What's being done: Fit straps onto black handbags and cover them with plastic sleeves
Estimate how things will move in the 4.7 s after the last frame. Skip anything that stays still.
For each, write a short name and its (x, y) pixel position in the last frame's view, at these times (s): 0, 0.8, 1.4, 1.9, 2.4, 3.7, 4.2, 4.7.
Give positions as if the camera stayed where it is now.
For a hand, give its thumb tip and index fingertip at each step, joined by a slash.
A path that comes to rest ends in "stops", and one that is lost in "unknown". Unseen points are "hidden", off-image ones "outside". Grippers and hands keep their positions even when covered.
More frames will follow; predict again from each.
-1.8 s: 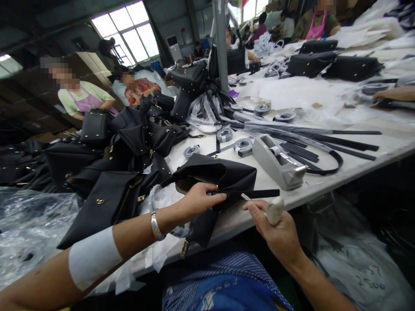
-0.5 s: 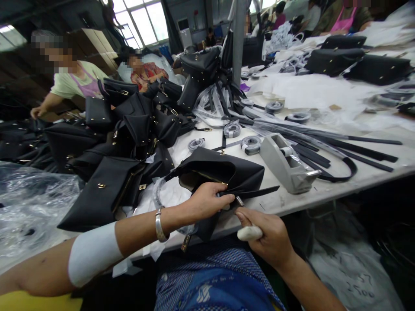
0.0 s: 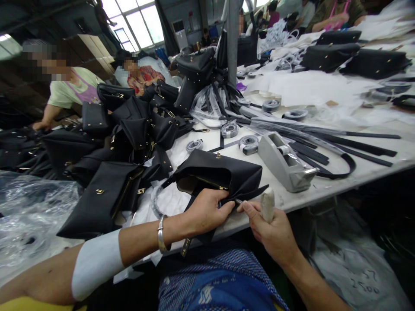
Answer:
black handbag with plastic-wrapped strap: (220, 176) (220, 178) (215, 178) (214, 191) (208, 190) (194, 194) (220, 175) (246, 167)
metal tool with white wrapped handle: (259, 208) (276, 178) hidden hidden hidden (244, 171) stops
left hand: (233, 203)/(228, 212) (233, 200)/(230, 203) (230, 185)/(218, 194) (253, 161)/(240, 156) (176, 202)/(178, 200) (164, 198)/(172, 201) (212, 195)/(206, 171) (236, 183)/(223, 167)

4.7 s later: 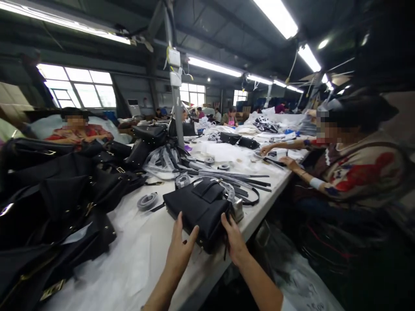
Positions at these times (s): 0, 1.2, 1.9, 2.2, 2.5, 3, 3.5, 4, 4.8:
black handbag with plastic-wrapped strap: (198, 210) (162, 244) (155, 245) (162, 245) (159, 246) (160, 246) stops
clear plastic sleeve: hidden hidden (134, 304) outside outside outside outside outside outside
left hand: (192, 228)/(179, 215) (163, 234)/(168, 224) outside/(135, 308) (143, 308)/(143, 296) outside outside outside outside outside

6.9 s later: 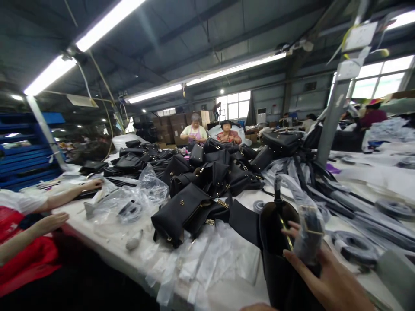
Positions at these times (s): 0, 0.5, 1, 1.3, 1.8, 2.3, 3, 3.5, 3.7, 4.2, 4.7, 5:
black handbag with plastic-wrapped strap: (289, 259) (288, 264) (287, 270) (288, 268) (296, 284) (292, 264) (286, 263) (286, 265) (285, 264) (284, 271) (289, 275) (287, 274)

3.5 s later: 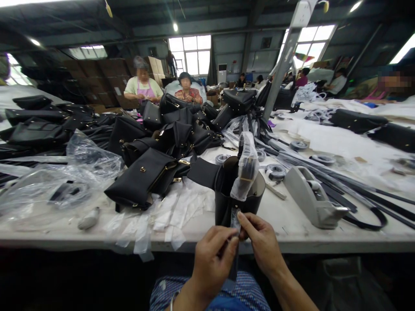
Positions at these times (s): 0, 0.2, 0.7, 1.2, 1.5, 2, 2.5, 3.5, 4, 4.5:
black handbag with plastic-wrapped strap: (239, 192) (238, 191) (237, 196) (240, 197) (239, 197) (236, 199) (238, 192) (235, 194) (235, 194) (232, 197)
clear plastic sleeve: (234, 242) (231, 245) (226, 228) (230, 228) (230, 227) (228, 228) (229, 228) (237, 237) (236, 238) (242, 230)
piece of clear tape: hidden hidden hidden (341, 205) (344, 211) (339, 230) (234, 223) (239, 230) (238, 232) hidden
left hand: (231, 235)/(236, 227) (232, 225)/(235, 229) (234, 229)/(231, 232) (236, 230)/(234, 233) (235, 230)/(232, 234) (234, 230)/(232, 231) (234, 230)/(235, 226) (237, 232)/(240, 249) (236, 233)/(239, 248) (240, 228)/(246, 243)
right hand: (237, 215)/(237, 228) (236, 216)/(234, 225) (300, 201)/(298, 194) (342, 190)/(335, 198) (354, 210)/(348, 215) (337, 225)/(336, 231) (234, 224)/(237, 239) (230, 228)/(227, 228) (239, 252)/(226, 230) (271, 181)/(252, 175)

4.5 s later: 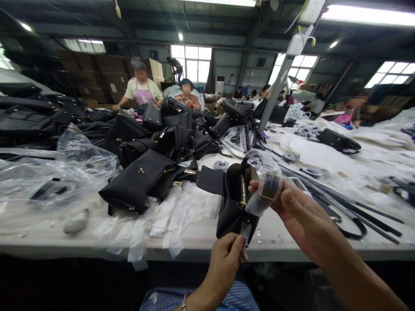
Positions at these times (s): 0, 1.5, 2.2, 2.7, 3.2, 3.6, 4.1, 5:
black handbag with plastic-wrapped strap: (239, 203) (256, 220) (258, 212) (276, 204) (258, 203) (249, 207) stops
clear plastic sleeve: (245, 237) (264, 257) (278, 248) (334, 236) hidden hidden hidden hidden
clear plastic sleeve: hidden hidden hidden hidden hidden hidden (212, 197) (211, 216)
left hand: (244, 234)/(248, 250) (260, 207)/(270, 207) (239, 172)/(248, 169) (240, 177)/(236, 178) (244, 203)/(240, 206) (239, 239)/(241, 243) (214, 199)/(213, 198) (212, 207)/(213, 211)
right hand: (283, 189)/(262, 183) (295, 165)/(285, 175) (311, 182)/(298, 190) (338, 155)/(325, 165) (283, 132)/(284, 139) (256, 242)/(250, 245) (233, 237)/(228, 241) (229, 238)/(224, 233)

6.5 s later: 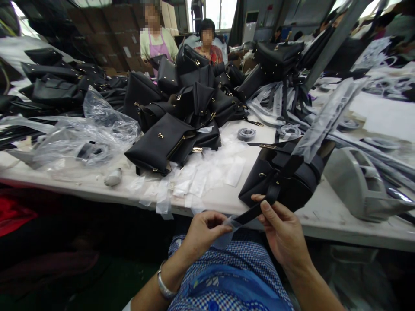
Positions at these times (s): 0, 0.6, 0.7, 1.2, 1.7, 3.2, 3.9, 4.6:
clear plastic sleeve: (227, 230) (254, 207) (256, 204) (254, 203) (263, 198) (256, 201) (255, 203) (256, 205)
piece of clear tape: hidden hidden hidden hidden hidden (402, 189) (392, 220) (260, 201)
left hand: (233, 228)/(231, 225) (259, 192)/(260, 196) (262, 188)/(264, 192) (255, 199)/(254, 199) (257, 209)/(267, 200) (259, 209)/(255, 209) (259, 210)/(255, 209) (256, 213)/(257, 210)
right hand: (260, 202)/(257, 196) (270, 201)/(262, 211) (268, 198)/(260, 199) (261, 196)/(258, 196) (265, 194)/(262, 210) outside/(399, 187) (392, 215)/(394, 220) (260, 203)/(259, 216)

